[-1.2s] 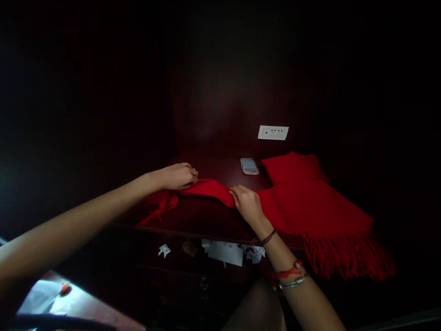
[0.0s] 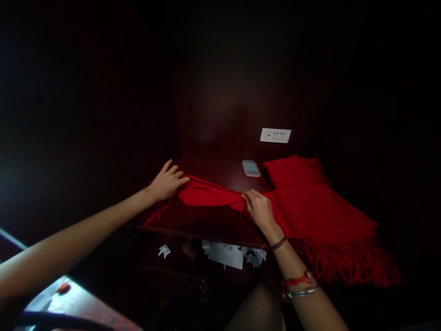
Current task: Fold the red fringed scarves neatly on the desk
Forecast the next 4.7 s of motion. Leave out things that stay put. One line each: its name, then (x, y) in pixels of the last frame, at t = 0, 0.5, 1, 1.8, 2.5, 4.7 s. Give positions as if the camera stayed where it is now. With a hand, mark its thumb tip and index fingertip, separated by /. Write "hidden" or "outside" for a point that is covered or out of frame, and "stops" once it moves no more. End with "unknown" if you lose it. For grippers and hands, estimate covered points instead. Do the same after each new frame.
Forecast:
red fringed scarf: (249, 201) (247, 203) (247, 205) (247, 206) (248, 199) (231, 208)
left hand: (180, 184)/(188, 182) (173, 198)/(175, 197) (179, 200)/(189, 195) (190, 189)/(189, 189) (168, 172)/(176, 174) (179, 187)/(180, 183)
right hand: (244, 195)/(242, 195) (242, 204)/(238, 203) (243, 213)/(239, 214) (241, 213)/(239, 215) (248, 194)/(243, 193) (255, 221)/(253, 209)

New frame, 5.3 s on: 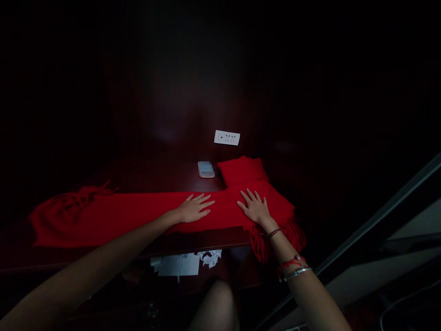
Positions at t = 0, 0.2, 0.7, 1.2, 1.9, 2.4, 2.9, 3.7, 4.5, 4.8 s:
left hand: (210, 211)/(215, 202) (209, 209)/(212, 199) (195, 214)/(199, 200) (202, 216)/(207, 203) (194, 207)/(198, 197) unknown
right hand: (238, 202)/(241, 191) (238, 201)/(241, 191) (235, 201)/(239, 190) (217, 215)/(216, 207) (203, 214)/(204, 202) (198, 216)/(199, 201) (205, 218)/(205, 207) (194, 218)/(197, 206) (201, 204)/(206, 196) (188, 202)/(192, 193)

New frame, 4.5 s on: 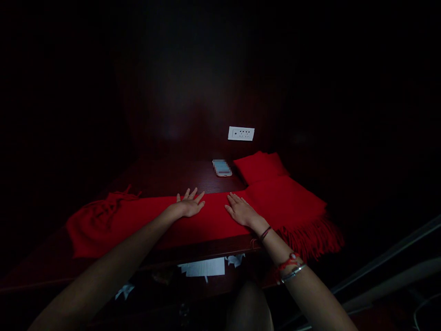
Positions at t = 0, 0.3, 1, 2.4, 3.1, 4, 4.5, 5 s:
left hand: (206, 202)/(203, 192) (205, 202)/(203, 192) (205, 202)/(203, 192) (189, 222)/(187, 208) (198, 219)/(190, 203) (157, 210)/(154, 202) (164, 216)/(166, 202) (198, 227)/(202, 212)
right hand: (225, 205)/(227, 196) (212, 204)/(214, 194) (224, 206)/(226, 196) (221, 219)/(220, 206) (225, 214)/(223, 202) (224, 216)/(224, 206) (224, 218)/(223, 206) (226, 229)/(223, 216)

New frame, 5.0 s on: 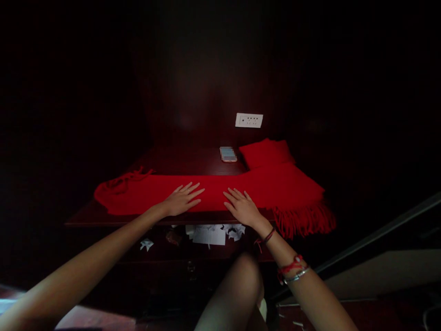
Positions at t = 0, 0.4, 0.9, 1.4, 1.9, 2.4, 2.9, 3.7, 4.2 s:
left hand: (201, 201)/(205, 190) (210, 210)/(217, 198) (199, 201)/(212, 199) unknown
right hand: (224, 204)/(223, 194) (262, 199)/(253, 189) (266, 207)/(260, 202) (263, 208)/(263, 207) (253, 211)/(251, 209) (258, 214)/(250, 205) (247, 211)/(239, 203) (212, 208)/(209, 209) (214, 200)/(211, 198)

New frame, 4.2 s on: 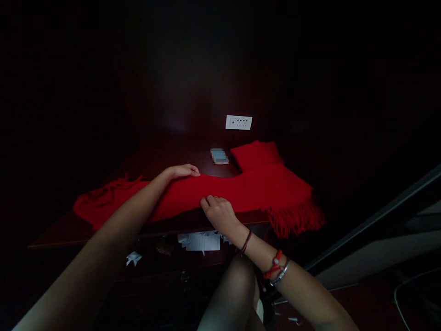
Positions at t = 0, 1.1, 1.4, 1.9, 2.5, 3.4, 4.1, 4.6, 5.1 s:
red fringed scarf: (203, 192) (258, 192) (257, 193) (253, 192) (253, 192) (256, 185) (256, 186) (250, 191) (248, 193)
left hand: (201, 177)/(199, 177) (279, 164)/(283, 161) (282, 165)/(287, 160) (262, 197)/(267, 183) (220, 185)/(225, 178) (227, 172)/(225, 173) (220, 173)/(218, 165) (230, 198)/(234, 190) (262, 172)/(257, 169)
right hand: (208, 206)/(205, 204) (319, 190)/(308, 181) (320, 194)/(309, 185) (292, 206)/(291, 189) (275, 187)/(276, 177) (245, 190)/(244, 188) (237, 190)/(235, 188) (255, 193)/(251, 189) (288, 176)/(292, 176)

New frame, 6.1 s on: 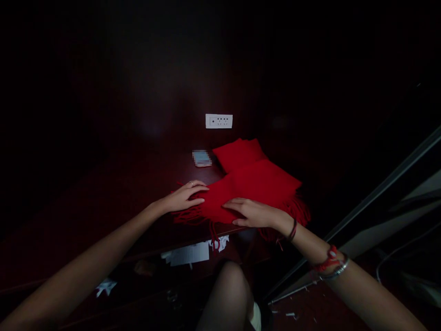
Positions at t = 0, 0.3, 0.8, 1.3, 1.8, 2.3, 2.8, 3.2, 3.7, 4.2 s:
left hand: (205, 204)/(212, 194) (205, 205)/(213, 201) (214, 199)/(213, 185) (206, 197)/(210, 197) (221, 220)/(220, 211) (210, 203)/(218, 202) (208, 206)/(216, 203) (218, 216)/(219, 207) (211, 201)/(217, 197) (201, 191)/(207, 192)
right hand: (233, 221)/(221, 207) (230, 211)/(219, 204) (223, 181)/(223, 186) (229, 213)/(220, 203) (227, 192)/(225, 196) (224, 192)/(222, 195) (220, 196)/(215, 195) (221, 192)/(216, 189) (217, 183)/(218, 189) (218, 184)/(219, 184)

